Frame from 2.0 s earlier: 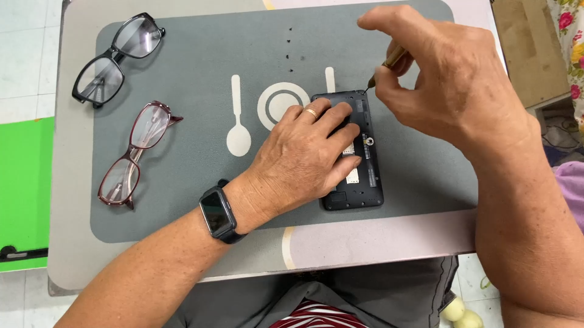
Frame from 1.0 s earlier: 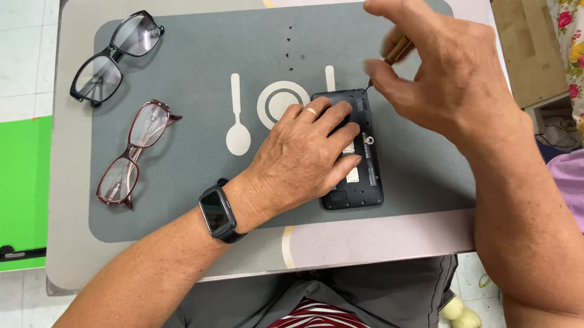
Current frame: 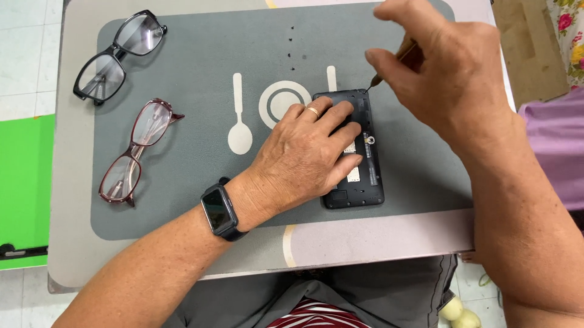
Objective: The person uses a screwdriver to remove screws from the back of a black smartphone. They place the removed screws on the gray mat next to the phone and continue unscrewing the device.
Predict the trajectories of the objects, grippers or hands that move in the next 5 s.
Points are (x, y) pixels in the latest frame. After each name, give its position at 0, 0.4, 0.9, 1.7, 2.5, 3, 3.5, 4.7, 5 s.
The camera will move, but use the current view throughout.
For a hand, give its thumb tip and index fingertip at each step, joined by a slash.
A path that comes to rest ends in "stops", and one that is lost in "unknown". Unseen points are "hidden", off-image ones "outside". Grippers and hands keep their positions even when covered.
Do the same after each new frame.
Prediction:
brass-colored precision screwdriver: (403, 52) (405, 50) (405, 48) (405, 51) (398, 55) (401, 54) (400, 53) (394, 60) (390, 61)
right hand: (376, 50)/(380, 16) (388, 44)/(380, 16) (387, 45)/(378, 14) (392, 48)/(381, 20) (394, 57)/(371, 23) (380, 50)/(373, 25) (397, 54)/(371, 23) (389, 68)/(363, 34) (395, 74)/(359, 34)

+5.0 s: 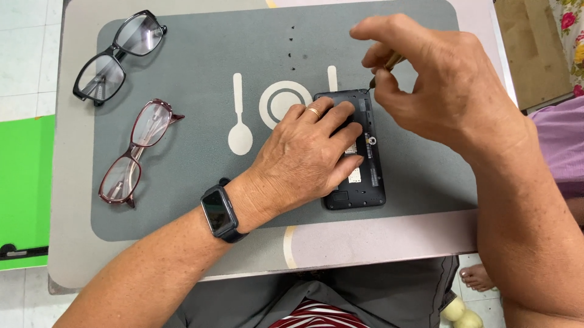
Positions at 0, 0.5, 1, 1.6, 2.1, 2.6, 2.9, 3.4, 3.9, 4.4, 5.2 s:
brass-colored precision screwdriver: (391, 61) (394, 59) (404, 50) (397, 55) (394, 59) (399, 55) (402, 53) (399, 54) (404, 53) (401, 54) (399, 55)
right hand: (396, 74)/(359, 34) (383, 59)/(363, 30) (380, 52)/(382, 17) (394, 62)/(370, 21) (379, 63)/(366, 33) (394, 65)/(365, 28) (380, 57)/(375, 23) (398, 64)/(371, 21) (385, 56)/(379, 25) (388, 50)/(377, 24) (396, 60)/(374, 27)

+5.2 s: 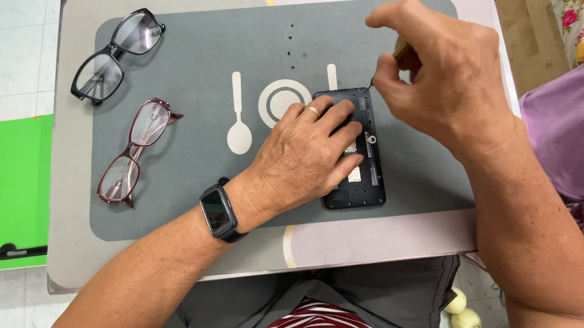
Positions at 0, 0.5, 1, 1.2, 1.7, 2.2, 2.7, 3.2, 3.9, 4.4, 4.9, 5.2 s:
right hand: (396, 58)/(373, 24) (393, 63)/(366, 15) (378, 55)/(379, 9) (391, 62)/(361, 12) (379, 57)/(377, 15) (372, 67)/(372, 16) (395, 67)/(364, 24) (380, 60)/(365, 25) (389, 65)/(360, 22) (383, 55)/(375, 19) (379, 52)/(381, 13) (390, 59)/(371, 14)

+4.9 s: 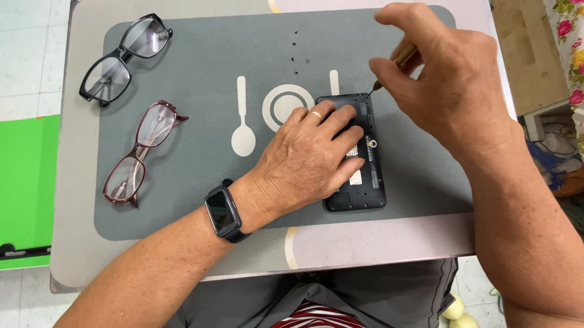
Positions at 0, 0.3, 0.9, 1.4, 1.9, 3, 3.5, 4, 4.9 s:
brass-colored precision screwdriver: (403, 56) (400, 58) (404, 56) (402, 56) (404, 55) (410, 52) (401, 21) (374, 22) (383, 21)
tiny black screw: hidden hidden hidden hidden hidden (370, 94) (344, 42) (326, 29) (334, 30)
left hand: (360, 160)/(353, 134) (361, 160)/(355, 131) (361, 160)/(355, 132) (361, 159)/(354, 133) (361, 160)/(356, 132) (360, 162)/(356, 131) (355, 152)/(346, 138) (295, 32)/(296, 15) (320, 29)/(325, 35)
right hand: (380, 59)/(383, 22) (391, 66)/(374, 24) (382, 57)/(383, 21) (382, 63)/(375, 21) (398, 69)/(374, 20) (411, 67)/(382, 13) (408, 7)/outside (391, 15)/outside (403, 14)/outside

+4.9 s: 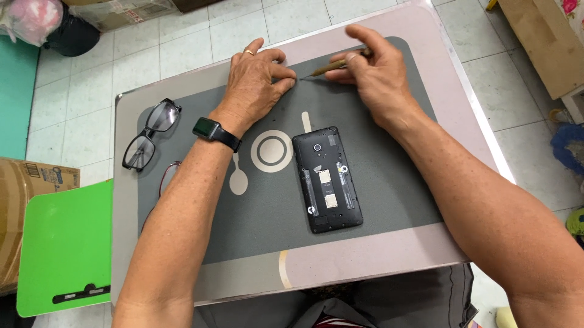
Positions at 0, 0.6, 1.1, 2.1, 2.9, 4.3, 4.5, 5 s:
brass-colored precision screwdriver: (336, 65) (361, 70) (364, 58) (364, 70) (370, 66) (385, 63) (388, 111) (367, 135)
tiny black screw: (299, 79) (342, 93) (324, 83) hidden hidden (294, 82) stops
left hand: (290, 80)/(296, 83) (260, 54)/(266, 56) (323, 97)/(321, 84) (284, 85)/(282, 92) (280, 85)/(285, 89) (239, 115)/(244, 124) (303, 149)/(299, 134) (319, 169)/(300, 150)
right hand: (348, 57)/(347, 29) (366, 39)/(362, 14) (372, 32)/(372, 14) (365, 37)/(359, 14) (364, 64)/(356, 23) (382, 55)/(391, 12) (379, 100)/(395, 63) (357, 123)/(359, 103)

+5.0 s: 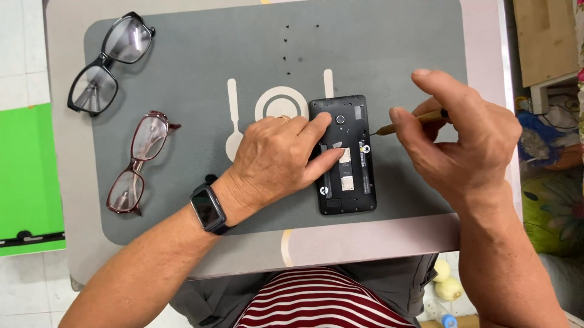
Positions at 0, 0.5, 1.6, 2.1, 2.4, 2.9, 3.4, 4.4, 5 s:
brass-colored precision screwdriver: (412, 121) (410, 116) (398, 120) (394, 125) (392, 123) (394, 120) (381, 126) (383, 123) (396, 119)
left hand: (339, 147)/(321, 121) (337, 153)/(320, 125) (334, 153)/(320, 126) (333, 156)/(319, 127) (333, 156)/(320, 125) (333, 156)/(321, 123) (334, 157)/(322, 122) (333, 156)/(320, 127) (336, 160)/(329, 139)
right hand: (400, 103)/(417, 81) (405, 95)/(420, 72) (364, 115)/(379, 100) (393, 99)/(384, 110) (371, 114)/(369, 99) (374, 108)/(379, 89) (383, 128)/(352, 108) (388, 123)/(361, 93) (396, 112)/(381, 91)

